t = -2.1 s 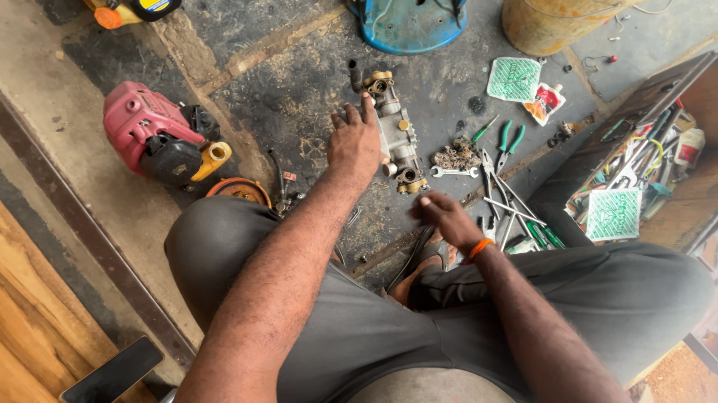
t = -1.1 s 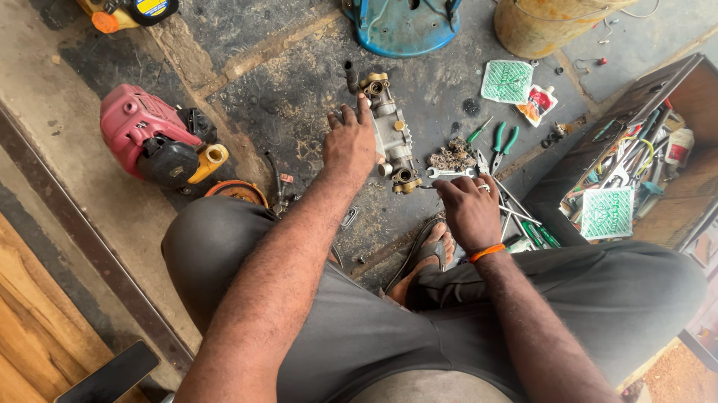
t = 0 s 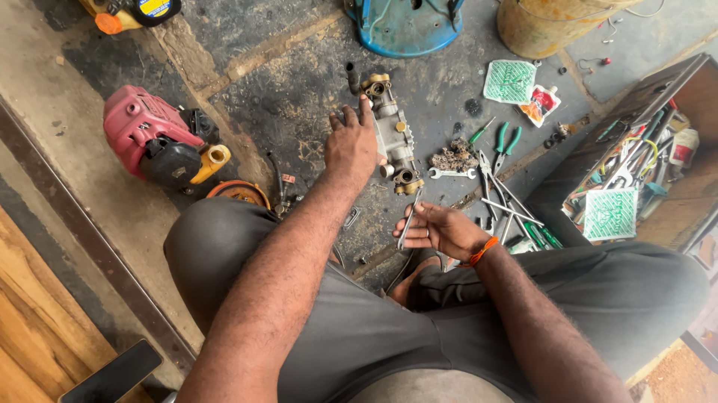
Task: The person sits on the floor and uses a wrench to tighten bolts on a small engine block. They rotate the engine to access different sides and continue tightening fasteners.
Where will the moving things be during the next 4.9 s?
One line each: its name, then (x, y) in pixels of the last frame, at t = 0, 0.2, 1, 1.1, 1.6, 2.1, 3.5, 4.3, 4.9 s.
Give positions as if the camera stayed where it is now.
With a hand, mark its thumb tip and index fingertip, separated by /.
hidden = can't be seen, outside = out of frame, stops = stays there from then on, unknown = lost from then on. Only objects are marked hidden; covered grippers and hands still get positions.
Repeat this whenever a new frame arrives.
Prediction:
small steel wrench: (409, 218) (425, 219) (453, 187) (451, 186) (452, 187) (451, 188) (453, 193) (449, 181) (412, 221)
right hand: (419, 206)/(408, 216) (425, 212)/(418, 215) (458, 198)/(437, 180) (459, 198)/(438, 179) (457, 198)/(439, 180) (456, 199)/(432, 181) (446, 201)/(441, 194) (451, 188)/(438, 180) (416, 211)/(405, 215)

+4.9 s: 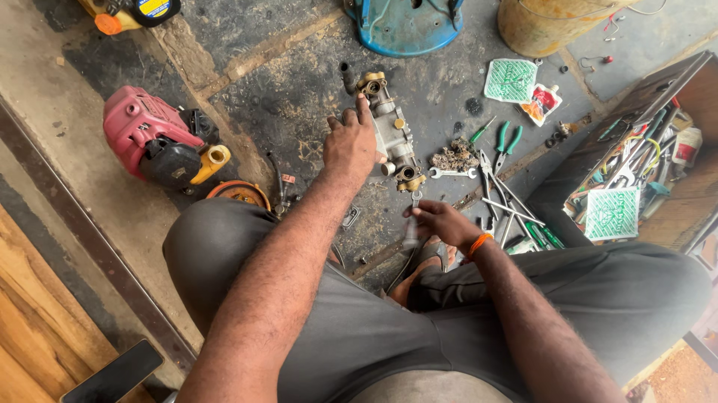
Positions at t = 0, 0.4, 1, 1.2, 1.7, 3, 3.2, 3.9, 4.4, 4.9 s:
small steel wrench: (413, 221) (456, 184) (454, 182) (452, 181) (425, 205) (453, 180) (451, 180) (424, 206) (454, 191) (451, 180)
right hand: (416, 210)/(406, 215) (449, 191)/(445, 181) (451, 188)/(439, 180) (455, 186)/(440, 180) (423, 197)/(412, 200) (455, 190)/(444, 185) (456, 188)/(443, 183) (422, 197)/(410, 204) (447, 197)/(444, 187) (449, 188)/(441, 182)

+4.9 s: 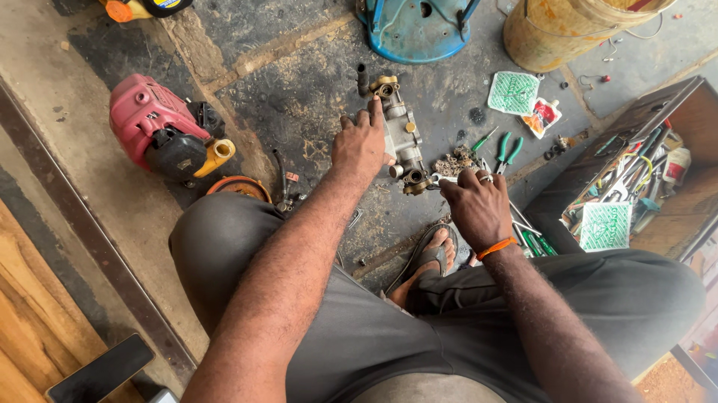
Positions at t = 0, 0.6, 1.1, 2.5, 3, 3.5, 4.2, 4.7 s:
small steel wrench: (453, 187) (450, 194) (401, 218) (452, 188) (450, 189) (446, 196) (464, 206) (451, 190)
right hand: (450, 195)/(442, 188) (437, 196)/(433, 189) (399, 211)/(393, 220) (441, 195)/(449, 192) (437, 193)/(446, 192) (436, 196)/(433, 198) (446, 203)/(453, 204) (436, 191)/(446, 193)

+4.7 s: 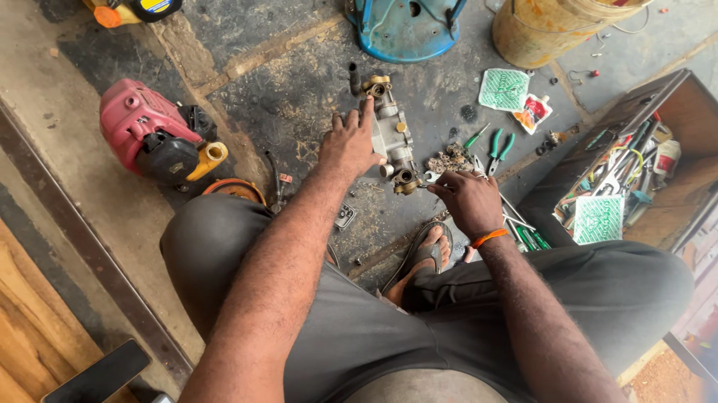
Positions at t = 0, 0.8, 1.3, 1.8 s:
silver engine block with brass fittings: (390, 134) (387, 139) (387, 141) (374, 135)
small steel wrench: (444, 187) (440, 192) (424, 187) (434, 185)
left hand: (384, 164)/(366, 96) (382, 171)/(363, 102) (380, 172)/(363, 104) (374, 162)/(342, 99)
right hand: (429, 188)/(440, 190) (428, 192)/(436, 191) (425, 173)/(416, 184) (436, 173)/(430, 197)

